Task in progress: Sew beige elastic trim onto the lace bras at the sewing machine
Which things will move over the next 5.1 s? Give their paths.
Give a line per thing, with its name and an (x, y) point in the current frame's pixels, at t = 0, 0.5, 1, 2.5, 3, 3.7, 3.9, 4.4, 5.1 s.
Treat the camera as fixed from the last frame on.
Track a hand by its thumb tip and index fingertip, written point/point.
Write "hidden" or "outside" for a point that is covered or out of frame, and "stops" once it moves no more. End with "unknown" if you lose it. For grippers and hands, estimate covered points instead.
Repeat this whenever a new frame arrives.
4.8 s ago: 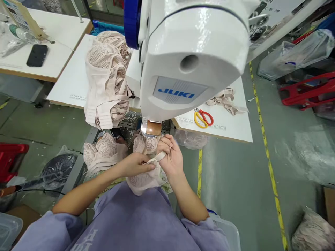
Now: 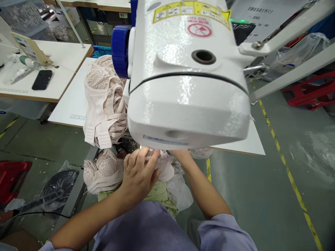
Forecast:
beige lace bra: (160, 164) (162, 165) (155, 164) (149, 180) (158, 170) (161, 170) (155, 169) (153, 162) (136, 168)
beige elastic strap: hidden hidden hidden (145, 176) hidden hidden hidden hidden (146, 166)
left hand: (157, 167)/(158, 151) (157, 164)/(158, 152) (134, 148)/(139, 146) unknown

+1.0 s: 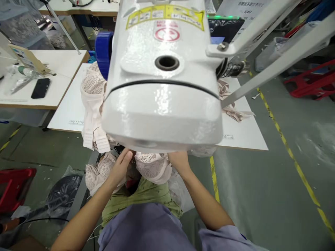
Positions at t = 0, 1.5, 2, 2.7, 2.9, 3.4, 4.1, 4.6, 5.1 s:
beige lace bra: (153, 166) (149, 182) (157, 172) (159, 172) (154, 171) (152, 164) (135, 172) (139, 169) (142, 171)
beige elastic strap: hidden (144, 179) hidden hidden hidden hidden (144, 169) (144, 176) (148, 181)
right hand: (165, 141)/(163, 136) (143, 225)/(145, 224) (165, 185)/(163, 180) (147, 184)/(146, 180) (154, 165)/(153, 165) (143, 170)/(142, 168) (152, 177)/(152, 179) (144, 178)/(141, 175) (147, 183)/(146, 185)

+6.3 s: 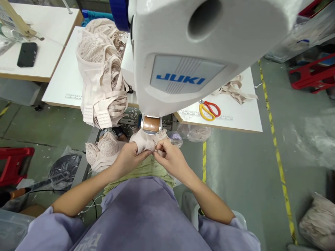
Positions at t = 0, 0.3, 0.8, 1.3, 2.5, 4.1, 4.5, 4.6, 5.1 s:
beige lace bra: (148, 141) (151, 141) (151, 139) (144, 152) (141, 129) (144, 130) stops
left hand: (150, 151)/(143, 158) (151, 151)/(144, 155) (154, 144)/(149, 145) (110, 146)/(123, 124) (144, 140)/(151, 126) (147, 137)/(146, 128) (148, 137)/(147, 128) (149, 137)/(148, 124) (147, 138)/(146, 122)
right hand: (156, 153)/(158, 150) (154, 151)/(153, 152) (153, 147)/(152, 147) (157, 144)/(154, 142) (157, 124)/(154, 126) unknown

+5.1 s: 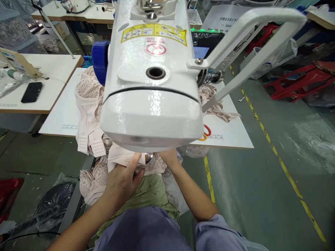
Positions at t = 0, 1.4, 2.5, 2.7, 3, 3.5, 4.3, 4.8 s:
beige lace bra: (139, 160) (155, 172) (150, 171) (143, 174) (145, 172) (142, 172) stops
red and yellow scissors: (205, 132) (205, 132) (196, 131) (197, 148) (163, 192) (161, 191) (150, 191) (187, 148)
left hand: (141, 168)/(139, 152) (146, 178)/(144, 177) (138, 168)/(137, 175) (134, 168)/(136, 176) (136, 169)/(138, 179) (133, 173)/(132, 182) (131, 172)/(132, 181) (129, 170)/(128, 180)
right hand: (154, 134)/(153, 133) (145, 175)/(145, 165) (199, 128)/(199, 126) (194, 150)/(195, 146) (165, 197)/(163, 187) (164, 193)/(163, 185) (151, 192)/(151, 182) (187, 155)/(189, 147)

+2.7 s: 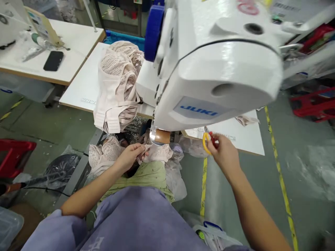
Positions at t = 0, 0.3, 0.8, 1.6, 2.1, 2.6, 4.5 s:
beige lace bra: (155, 153) (158, 151) (155, 151) (154, 150) (154, 151) (161, 157) (149, 141)
red and yellow scissors: (209, 142) (171, 171) (170, 170) (160, 168) (202, 139) hidden hidden
left hand: (148, 146)/(147, 154) (150, 147)/(150, 156) (146, 150)/(144, 158) (144, 149)/(143, 157) (144, 147)/(141, 155) (151, 163)/(151, 154) (150, 153)/(154, 136)
right hand: (206, 142)/(208, 139) (171, 177)/(171, 168) (170, 173)/(170, 167) (159, 170)/(159, 162) (200, 144)/(202, 138) (175, 147)/(176, 151) (174, 122)/(172, 120)

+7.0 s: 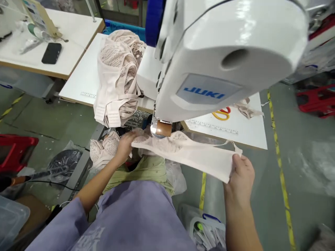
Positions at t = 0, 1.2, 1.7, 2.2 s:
beige lace bra: (181, 150) (176, 185) (164, 157) (160, 152)
right hand: (231, 156)/(228, 158) (178, 184)/(186, 183) unknown

